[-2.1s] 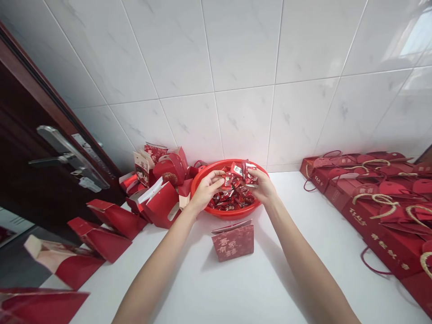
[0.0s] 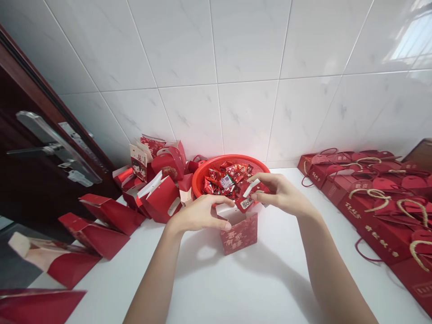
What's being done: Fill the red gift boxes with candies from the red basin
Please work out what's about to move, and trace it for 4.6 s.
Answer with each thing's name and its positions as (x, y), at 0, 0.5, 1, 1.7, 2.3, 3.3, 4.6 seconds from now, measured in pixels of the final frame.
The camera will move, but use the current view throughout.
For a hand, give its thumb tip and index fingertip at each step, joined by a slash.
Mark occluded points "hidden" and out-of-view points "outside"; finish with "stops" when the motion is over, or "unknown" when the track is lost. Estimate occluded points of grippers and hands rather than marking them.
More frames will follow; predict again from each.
small red gift box with gold floral print: (239, 230) (238, 230) (239, 231) (239, 232) (239, 231) (264, 229) (342, 207)
handful of red and white wrapped candies: (248, 194) (240, 202) (238, 204) (234, 214) hidden hidden hidden
left hand: (231, 227)/(236, 207) (233, 228)/(232, 213) (233, 229)/(234, 213) (232, 229)/(234, 214) (234, 224)/(238, 207) (257, 215)/(259, 214) (217, 213)/(220, 211)
right hand: (252, 196)/(245, 192) (246, 205)/(234, 201) (243, 207)/(228, 208) (235, 216)/(229, 214) (244, 201)/(238, 204) (277, 220)/(270, 216) (362, 199)/(356, 200)

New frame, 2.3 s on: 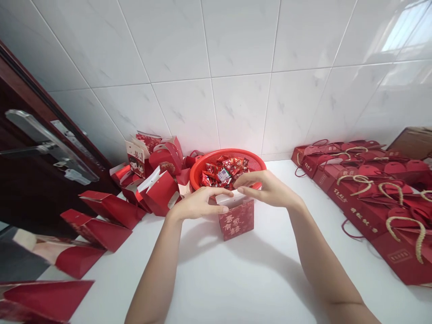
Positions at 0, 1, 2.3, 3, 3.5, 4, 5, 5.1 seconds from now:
small red gift box with gold floral print: (236, 217) (259, 215) (327, 191) (290, 159) (290, 156) stops
red gift box with oval window and white lining: (160, 192) (160, 192) (160, 192) (160, 192) (163, 194) (209, 205) (240, 215) (240, 215)
left hand: (230, 211)/(235, 196) (252, 202)/(254, 201) (215, 202)/(218, 201) (150, 205)/(154, 202) (149, 190)/(151, 187) (196, 184)/(193, 178) unknown
right hand: (239, 189)/(234, 192) (270, 205)/(264, 203) (345, 183)/(341, 185) (295, 154)/(292, 153) (292, 153)/(299, 144) (259, 164)/(254, 163) (238, 170)/(237, 170) (236, 180)/(235, 175)

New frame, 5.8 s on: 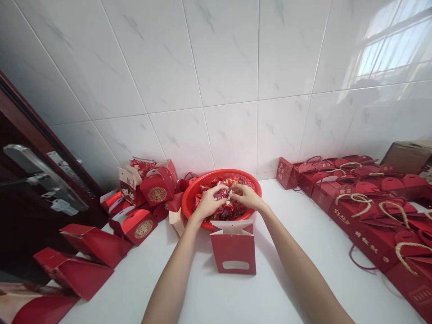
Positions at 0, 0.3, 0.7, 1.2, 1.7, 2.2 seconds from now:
handful of red wrapped candies: (222, 193) (221, 189) (227, 189) (228, 186) (228, 189) (235, 180)
left hand: (225, 200)/(230, 190) (223, 195)/(223, 178) (226, 197)/(220, 175) (221, 194)/(223, 181) (225, 192)/(224, 184) (229, 210)/(234, 204)
right hand: (229, 195)/(228, 192) (228, 195)/(227, 190) (232, 187)/(237, 189) (237, 188)/(238, 187) (235, 189)/(233, 182) (237, 184)/(241, 179)

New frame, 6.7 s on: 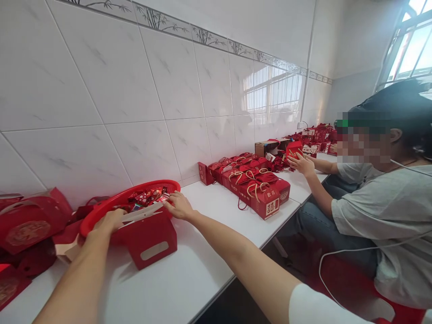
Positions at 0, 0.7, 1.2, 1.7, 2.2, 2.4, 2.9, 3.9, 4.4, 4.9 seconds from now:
handful of red wrapped candies: hidden hidden hidden (152, 205) (148, 194) (153, 191) (148, 193) (144, 197) (146, 194) (147, 194)
right hand: (160, 204)/(162, 205) (159, 207)/(158, 209) (148, 214)/(151, 212) (151, 215)/(150, 214) (144, 192)/(149, 194) (150, 189)/(156, 190) (148, 190)/(153, 192) (145, 197)/(155, 198) (147, 193)/(159, 195) (148, 192)/(158, 195)

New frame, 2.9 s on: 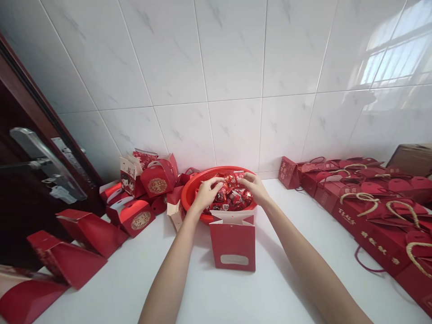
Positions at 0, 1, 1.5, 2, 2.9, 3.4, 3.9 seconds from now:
left hand: (222, 183)/(227, 181) (216, 198)/(218, 194) (212, 207)/(211, 199) (214, 183)/(215, 184) (218, 216)/(213, 213) (211, 213)/(216, 211) (216, 207)/(217, 202)

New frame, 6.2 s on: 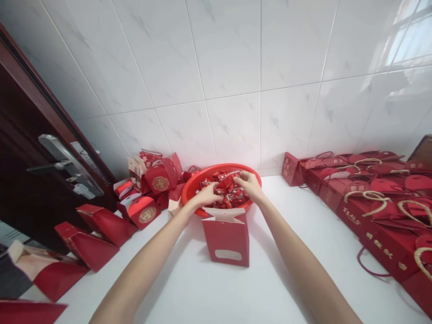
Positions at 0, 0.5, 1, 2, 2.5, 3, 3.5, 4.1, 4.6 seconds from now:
handful of red wrapped candies: (234, 177) (234, 178) (231, 180) (238, 173) (244, 171) (245, 170) (243, 169) (237, 171) (244, 170)
left hand: (221, 201)/(222, 184) (226, 189)/(223, 174) (222, 180)/(223, 177) (238, 165)/(237, 167) (236, 183)/(237, 179) (230, 194)/(230, 189) (228, 171)/(228, 169) (229, 170)/(230, 169) (231, 176)/(230, 174)
right hand: (233, 177)/(239, 182) (231, 177)/(235, 181) (229, 180)/(234, 181) (234, 173)/(233, 170) (241, 169)/(241, 170) (243, 169)/(245, 170) (241, 169)/(244, 169) (238, 169)/(238, 168) (248, 167)/(251, 169)

